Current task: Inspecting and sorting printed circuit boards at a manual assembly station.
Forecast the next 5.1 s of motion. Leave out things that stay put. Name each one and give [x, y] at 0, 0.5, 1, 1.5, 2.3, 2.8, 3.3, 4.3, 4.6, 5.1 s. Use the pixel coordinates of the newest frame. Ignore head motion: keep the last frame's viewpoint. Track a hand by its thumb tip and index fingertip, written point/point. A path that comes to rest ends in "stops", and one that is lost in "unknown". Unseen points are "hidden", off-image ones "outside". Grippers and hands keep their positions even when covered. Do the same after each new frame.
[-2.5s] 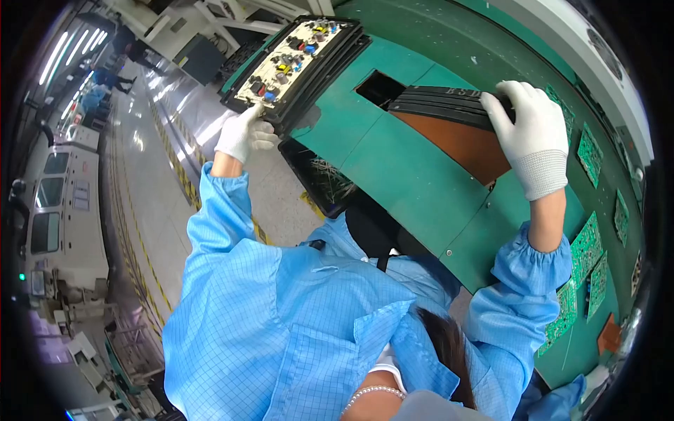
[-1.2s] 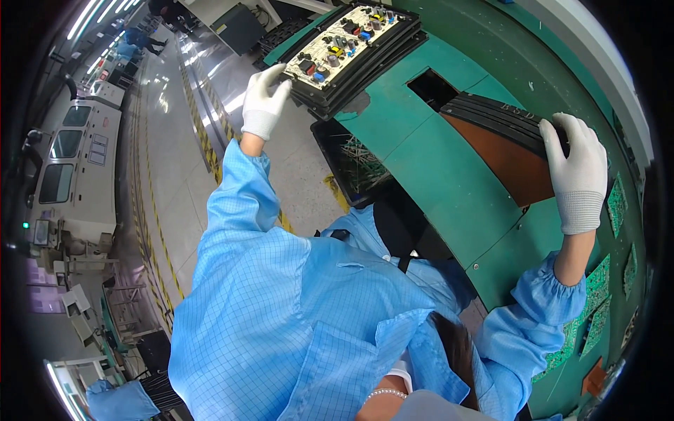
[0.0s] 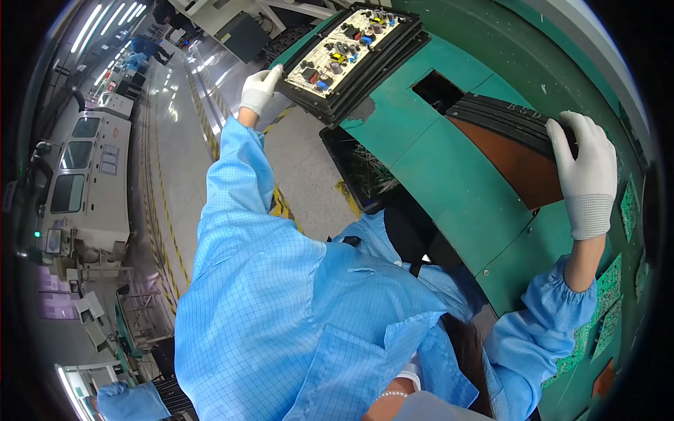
stack of black carrier trays: [353, 63] [353, 63] [353, 63] [353, 63] [353, 63] [353, 63] [353, 63] [353, 63] [353, 63] [366, 67]
left hand: [279, 68]/[278, 76] [300, 36]/[296, 38] [326, 29]/[315, 28] [376, 63]/[359, 44] [405, 35]/[394, 17] [372, 10]/[369, 6] [373, 3]/[364, 0] [274, 28]/[272, 27] [273, 84]/[286, 87] [283, 83]/[302, 85]
right hand: [557, 127]/[567, 122] [555, 126]/[568, 124] [555, 128]/[565, 123] [556, 128]/[566, 125] [553, 128]/[565, 127] [556, 131]/[567, 127] [558, 134]/[566, 125] [486, 137]/[493, 117] [357, 68]/[361, 58] [345, 72]/[348, 63]

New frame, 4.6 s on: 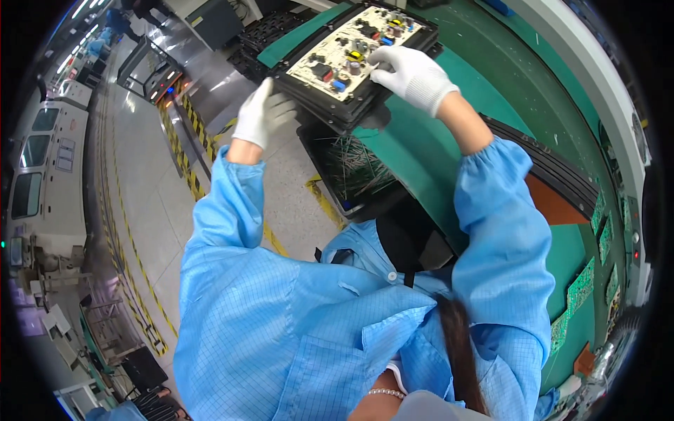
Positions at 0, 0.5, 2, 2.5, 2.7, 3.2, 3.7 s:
stack of black carrier trays: [353, 65] [362, 68] [349, 69] [337, 60] [331, 57] [322, 52] [319, 48]
green and cream circuit board: [379, 29] [379, 29] [379, 29] [379, 29] [379, 29] [379, 29] [351, 20]
left hand: [268, 77]/[276, 82] [282, 78]/[298, 81] [276, 78]/[300, 84] [268, 72]/[292, 76] [262, 69]/[291, 75] [264, 62]/[288, 67] [266, 60]/[288, 62]
right hand: [376, 72]/[379, 63] [355, 73]/[359, 64] [336, 78]/[349, 74] [328, 76]/[339, 64] [327, 76]/[336, 62] [334, 32]/[341, 30] [341, 34]/[346, 28]

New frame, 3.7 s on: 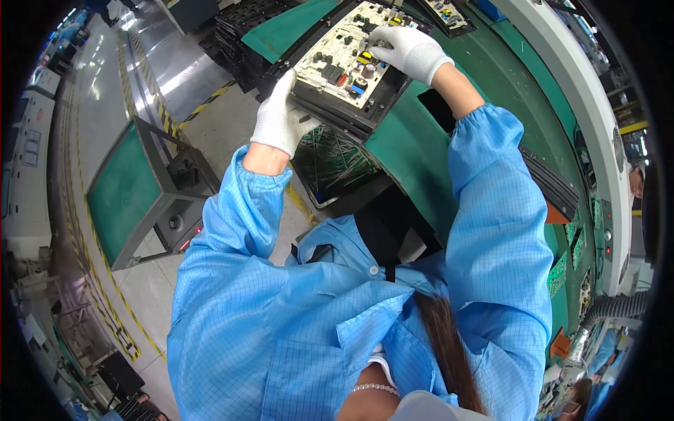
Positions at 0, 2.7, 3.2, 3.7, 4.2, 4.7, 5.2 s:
stack of black carrier trays: [353, 67] [154, 202] [145, 161] [201, 146] stops
green and cream circuit board: [372, 27] hidden hidden [517, 66] [520, 87] [540, 119] [539, 118]
green and cream circuit board: [339, 71] hidden hidden [447, 67] [450, 84] [485, 85] [476, 82]
left hand: [286, 70]/[306, 72] [144, 216]/[161, 223] [133, 186]/[158, 200] [306, 102]/[294, 75] [502, 75]/[502, 62] [517, 100]/[516, 90] [516, 98]/[516, 88]

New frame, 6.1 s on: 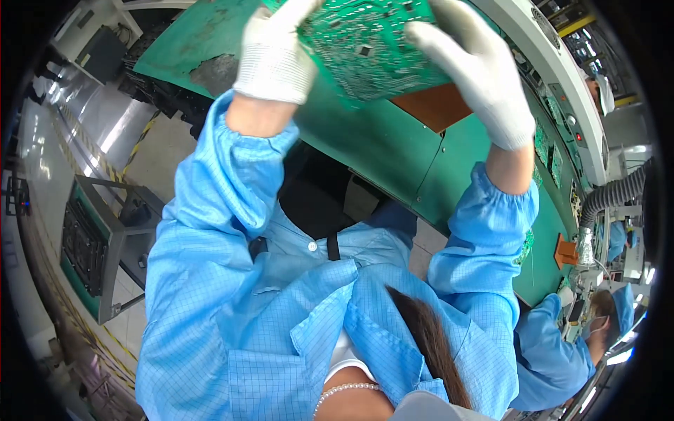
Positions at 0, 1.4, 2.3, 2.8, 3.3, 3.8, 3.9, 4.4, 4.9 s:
green and cream circuit board: [411, 32] [458, 42] [504, 177] [530, 103] [552, 154] stops
green and cream circuit board: [353, 53] [360, 31] [418, 116] [359, 84] [415, 63] [535, 74] [523, 79] [524, 114] [524, 114]
black carrier tray with circuit boards: outside outside outside outside outside outside outside outside [403, 23]
left hand: outside [348, 106]/[345, 102] [407, 118]/[401, 98] [325, 66]/[342, 59] [380, 30]/[398, 32] outside/[399, 12] [383, 22]/[381, 33] [352, 9]/[335, 4] outside
right hand: [411, 28]/[412, 1] [453, 36]/[453, 21] [523, 177]/[528, 151] [546, 99]/[541, 101] [562, 73]/[548, 61] [547, 78]/[532, 74] [539, 94]/[529, 92] [540, 103]/[531, 94] [518, 186]/[515, 169]

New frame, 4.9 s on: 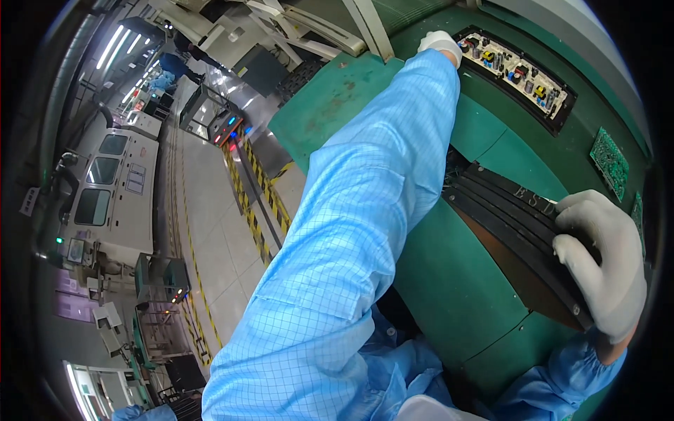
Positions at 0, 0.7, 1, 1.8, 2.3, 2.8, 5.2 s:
black carrier tray with circuit boards: [514, 76] [515, 79] [506, 73] [407, 143] [280, 167] [327, 137] [345, 123]
left hand: [449, 48]/[438, 44] [443, 47]/[438, 38] [433, 45]/[425, 42] [331, 147]/[341, 140] [221, 192]/[232, 186] [293, 172]/[305, 165] [306, 108]/[290, 105]
right hand: [564, 250]/[571, 230] [565, 242]/[574, 232] [572, 228]/[575, 223] [572, 203]/[580, 198] [574, 196]/[584, 198] [577, 199]/[589, 211] [590, 161]/[581, 176]

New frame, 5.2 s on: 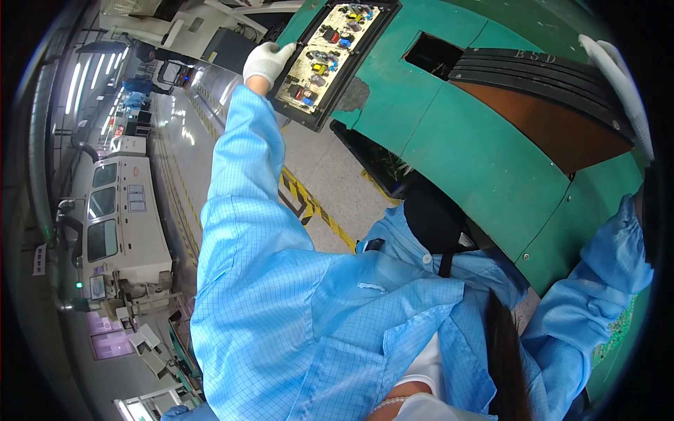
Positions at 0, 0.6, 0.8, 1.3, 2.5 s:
left hand: [294, 46]/[276, 50] [308, 34]/[306, 33] [373, 51]/[357, 41] [363, 60]/[362, 41] outside
right hand: [578, 30]/[577, 52] [583, 64]/[566, 15] unknown

